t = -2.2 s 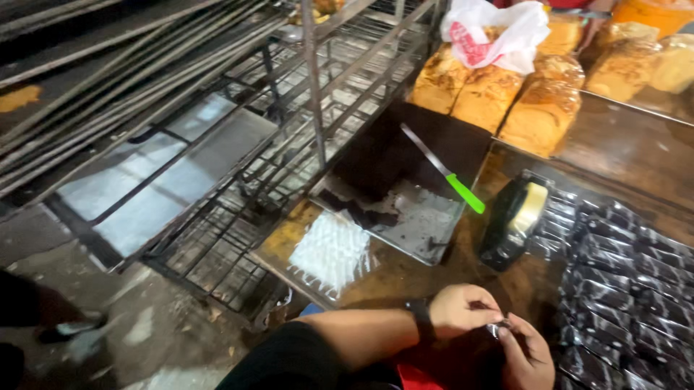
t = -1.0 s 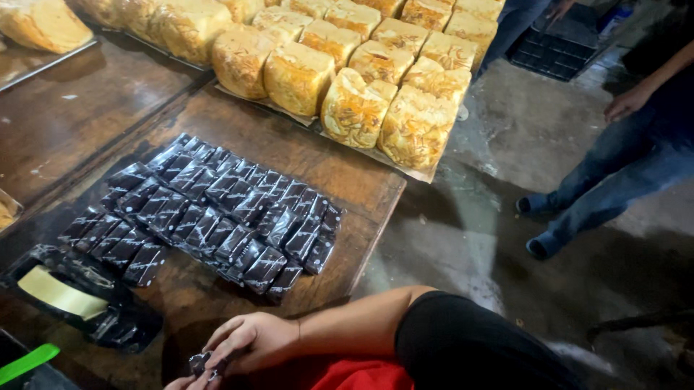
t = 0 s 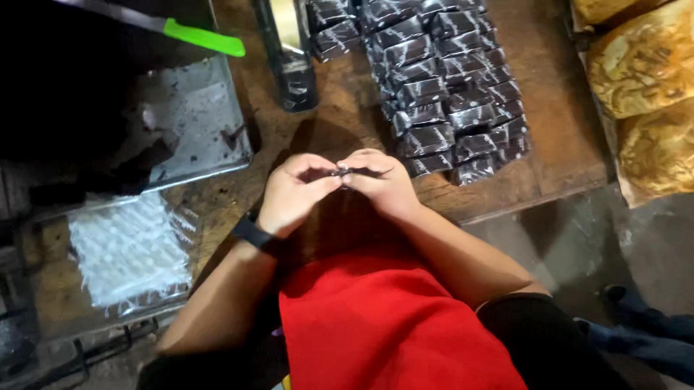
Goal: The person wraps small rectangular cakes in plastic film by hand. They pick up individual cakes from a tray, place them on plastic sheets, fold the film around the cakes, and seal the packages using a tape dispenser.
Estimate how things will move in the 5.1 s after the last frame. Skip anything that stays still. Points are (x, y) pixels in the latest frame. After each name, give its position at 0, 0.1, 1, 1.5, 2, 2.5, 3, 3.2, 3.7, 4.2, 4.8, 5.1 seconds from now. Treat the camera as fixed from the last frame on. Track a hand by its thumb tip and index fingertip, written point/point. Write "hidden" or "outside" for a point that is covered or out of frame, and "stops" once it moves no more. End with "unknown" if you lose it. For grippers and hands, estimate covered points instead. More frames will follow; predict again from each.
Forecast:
small chocolate cake in plastic film: (343, 174) (339, 178) (341, 173) (232, 90) (241, 91) (279, 122) (292, 135) (293, 134) (289, 133) (310, 137) (321, 160) (353, 153)
left hand: (336, 180)/(334, 171) (337, 181)/(335, 171) (337, 199)/(342, 173) (249, 104)/(218, 76) (250, 95)/(222, 68) (287, 131)/(276, 104) (295, 147)/(288, 117) (296, 146)/(289, 115) (297, 151)/(287, 121) (298, 154)/(287, 128) (337, 168)/(321, 100) (330, 219)/(313, 152)
right hand: (347, 180)/(343, 169) (347, 179)/(344, 173) (366, 176)/(350, 172) (329, 26)/(324, 21) (319, 33)/(320, 39) (310, 97)/(306, 95) (303, 115)/(301, 112) (302, 118)/(300, 113) (308, 129)/(308, 115) (319, 115)/(320, 92) (326, 148)/(337, 100) (369, 166)/(368, 129)

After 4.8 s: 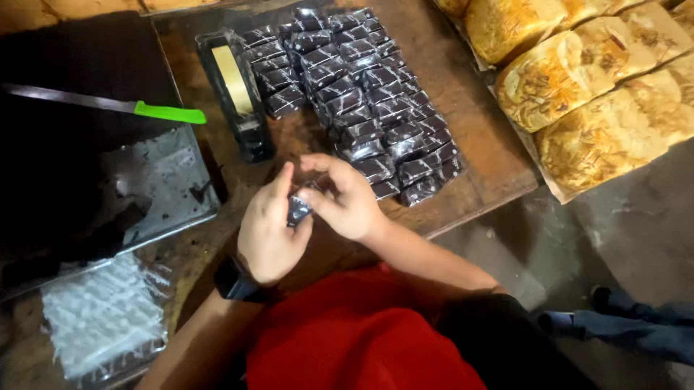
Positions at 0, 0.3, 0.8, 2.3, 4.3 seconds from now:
small chocolate cake in plastic film: (298, 208) (325, 200) hidden hidden hidden
clear printed plastic sheet: hidden hidden (107, 314) (129, 291) hidden
left hand: (313, 213)/(291, 161) (314, 258)/(291, 201) (149, 318)/(130, 308) (122, 298)/(101, 315) unknown
right hand: (302, 198)/(304, 160) (340, 208)/(333, 178) (303, 125)/(304, 103) (333, 219)/(326, 215) (330, 238)/(326, 229)

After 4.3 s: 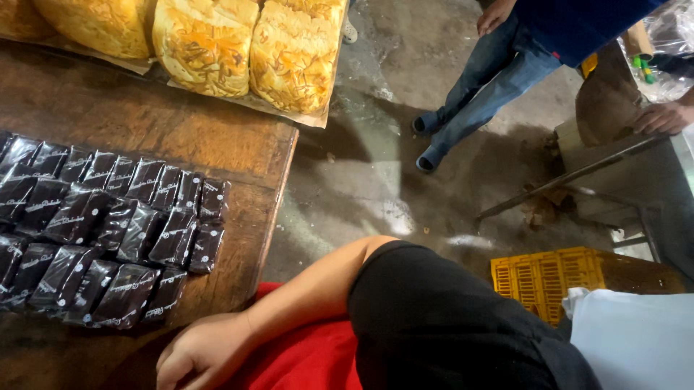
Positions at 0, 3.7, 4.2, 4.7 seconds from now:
clear printed plastic sheet: hidden (103, 388) outside outside

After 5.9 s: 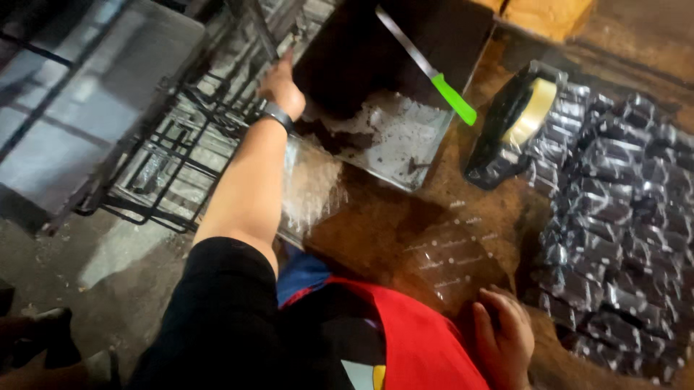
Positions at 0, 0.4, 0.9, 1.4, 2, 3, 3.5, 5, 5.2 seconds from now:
small rectangular chocolate cake: hidden hidden (298, 89) (383, 187) (463, 268) (465, 277) (461, 255) (483, 266) (481, 265)
clear printed plastic sheet: (453, 255) (453, 255) (453, 255) (463, 256) (463, 258) (466, 260) (461, 252) (482, 259) (480, 257)
left hand: (288, 84)/(289, 54) (293, 91)/(291, 63) (299, 87)/(291, 69) (374, 204)/(389, 185) (433, 283)/(447, 258) (450, 268)/(446, 261) (455, 247)/(460, 225) (464, 280)/(487, 272) (463, 278)/(483, 271)
right hand: (480, 306)/(486, 294) (469, 285)/(476, 271) (479, 299)/(486, 288) (449, 325)/(451, 300) (458, 321)/(460, 310) (460, 296)/(486, 264) (476, 265)/(480, 263) (492, 262)/(493, 249) (488, 266)/(490, 262)

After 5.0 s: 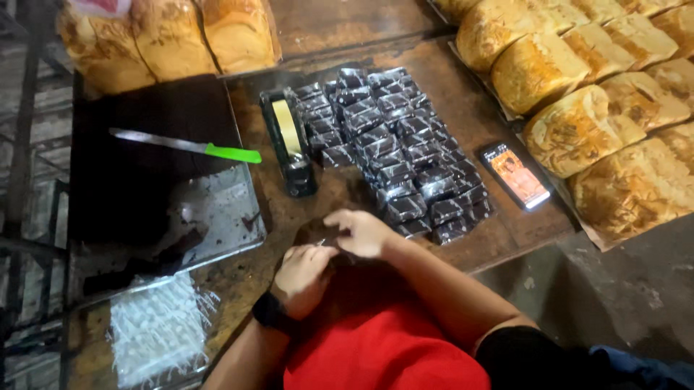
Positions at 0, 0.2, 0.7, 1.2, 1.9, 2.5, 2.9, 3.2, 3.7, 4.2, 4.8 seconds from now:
small rectangular chocolate cake: (334, 250) (332, 251) (328, 258) (303, 216) (314, 251) (318, 253) (317, 258) (314, 265) (313, 262) (298, 261) (274, 261)
clear printed plastic sheet: (332, 246) (329, 246) (328, 258) (303, 216) (314, 251) (318, 253) (317, 255) (314, 264) (314, 259) (298, 261) (274, 261)
left hand: (329, 271)/(335, 253) (328, 271)/(333, 255) (321, 269)/(325, 255) (312, 235)/(300, 229) (323, 271)/(294, 218) (324, 279)/(311, 244) (319, 283)/(310, 262) (315, 289)/(319, 276) (311, 288)/(321, 276) (309, 278)/(301, 267) (278, 272)/(268, 255)
right hand: (340, 242)/(334, 233) (339, 247)/(337, 244) (338, 265)/(337, 258) (331, 240)/(331, 232) (323, 244)/(315, 229) (326, 242)/(325, 235) (327, 278)/(327, 258) (325, 285)/(322, 266) (324, 264)/(314, 248) (317, 273)/(303, 262) (303, 141)/(307, 142)

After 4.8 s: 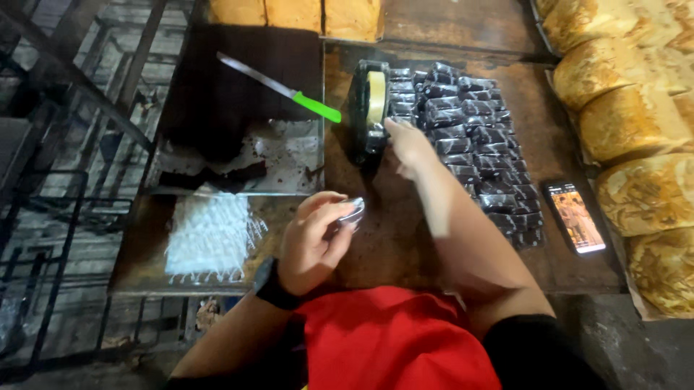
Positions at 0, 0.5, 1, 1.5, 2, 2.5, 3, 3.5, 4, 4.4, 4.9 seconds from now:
small rectangular chocolate cake: (350, 212) (319, 204) (326, 203) (342, 217) (344, 217) (344, 218) (343, 209) (336, 199) (336, 178) (344, 185) (341, 209)
clear printed plastic sheet: (350, 212) (319, 204) (326, 203) (342, 217) (344, 217) (344, 218) (343, 209) (336, 199) (336, 178) (344, 185) (341, 209)
left hand: (349, 225)/(349, 205) (323, 215)/(316, 194) (331, 213)/(323, 184) (345, 225)/(343, 197) (345, 226)/(343, 195) (348, 228)/(348, 201) (343, 228)/(329, 190) (332, 214)/(311, 172) (333, 201)/(305, 169) (348, 210)/(334, 184) (346, 239)/(337, 199)
right hand: (389, 120)/(390, 123) (381, 137)/(379, 142) (351, 172)/(348, 176) (351, 191)/(350, 191) (353, 196)/(354, 190) (356, 206)/(359, 200) (358, 208)/(351, 190) (349, 218)/(360, 194) (361, 186)/(364, 187) (371, 171)/(365, 174) (353, 196)/(355, 195)

